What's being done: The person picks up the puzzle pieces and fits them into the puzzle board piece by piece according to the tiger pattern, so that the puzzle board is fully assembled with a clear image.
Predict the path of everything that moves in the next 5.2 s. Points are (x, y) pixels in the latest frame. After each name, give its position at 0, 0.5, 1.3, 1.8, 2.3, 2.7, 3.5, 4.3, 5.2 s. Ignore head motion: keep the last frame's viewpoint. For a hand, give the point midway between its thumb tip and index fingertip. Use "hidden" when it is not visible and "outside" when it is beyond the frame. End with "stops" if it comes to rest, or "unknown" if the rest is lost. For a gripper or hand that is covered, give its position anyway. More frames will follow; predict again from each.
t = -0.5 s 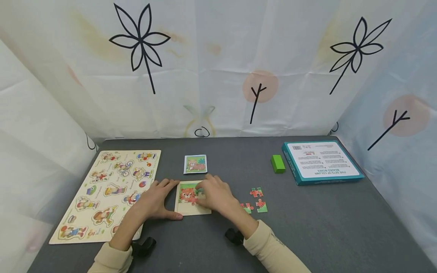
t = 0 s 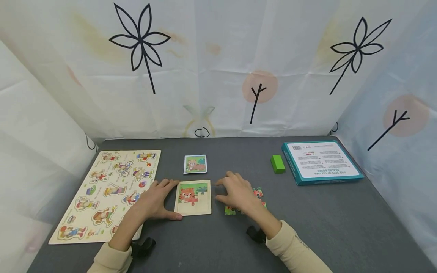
orange and green jigsaw edge piece: (258, 192) (258, 192) (257, 192) (256, 192) (252, 189) (243, 189) (216, 192) (202, 195) (201, 197)
right hand: (214, 193) (239, 192) (252, 194) (251, 195) (248, 191) (239, 191) (211, 194) (196, 199) (198, 198)

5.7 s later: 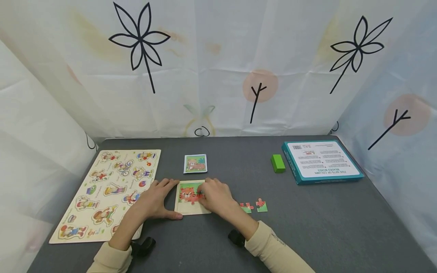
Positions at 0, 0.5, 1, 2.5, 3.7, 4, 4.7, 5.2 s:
green jigsaw corner piece with tiger paw: hidden hidden hidden (229, 207) (226, 207) (223, 206) (207, 203) (194, 204)
right hand: (198, 197) (198, 199) (199, 197) (224, 213) (221, 211) (218, 211) (202, 208) (191, 208)

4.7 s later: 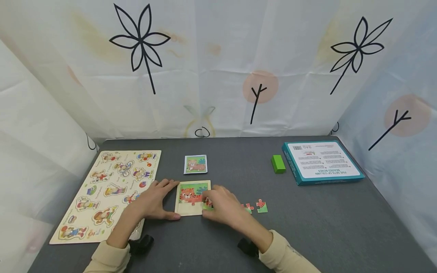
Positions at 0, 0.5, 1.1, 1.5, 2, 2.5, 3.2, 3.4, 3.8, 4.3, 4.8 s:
green jigsaw corner piece with tiger paw: (208, 204) (194, 204) (183, 206) stops
right hand: (203, 208) (191, 208) (179, 209) (181, 206) (183, 208) (182, 212) (183, 214) (183, 215) (186, 208) (209, 205) (237, 205)

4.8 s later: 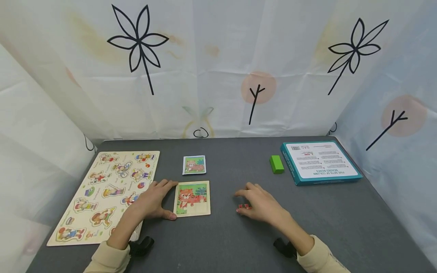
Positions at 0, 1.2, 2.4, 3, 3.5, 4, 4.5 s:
orange and green jigsaw piece with tiger belly: (243, 207) (244, 208) (231, 206) (197, 207) (191, 208) stops
right hand: (236, 206) (238, 213) (225, 209) (194, 211) (185, 211) (187, 211) (189, 209)

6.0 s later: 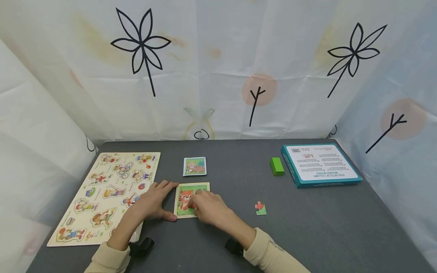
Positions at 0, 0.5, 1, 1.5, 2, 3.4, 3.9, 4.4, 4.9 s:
orange and green jigsaw corner piece: (260, 209) (260, 209) (260, 209) (260, 209) (260, 208) (251, 205) (233, 203) (209, 204) (202, 206)
right hand: (191, 211) (201, 209) (233, 205) (250, 209) (253, 213) (246, 211) (227, 208) (204, 208) (196, 210)

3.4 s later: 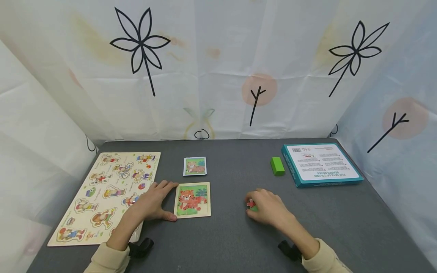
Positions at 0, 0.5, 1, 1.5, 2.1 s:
orange and green jigsaw corner piece: (251, 205) (233, 203) (209, 204) (202, 207) (201, 208)
right hand: (246, 211) (227, 208) (204, 208) (196, 210) (199, 212)

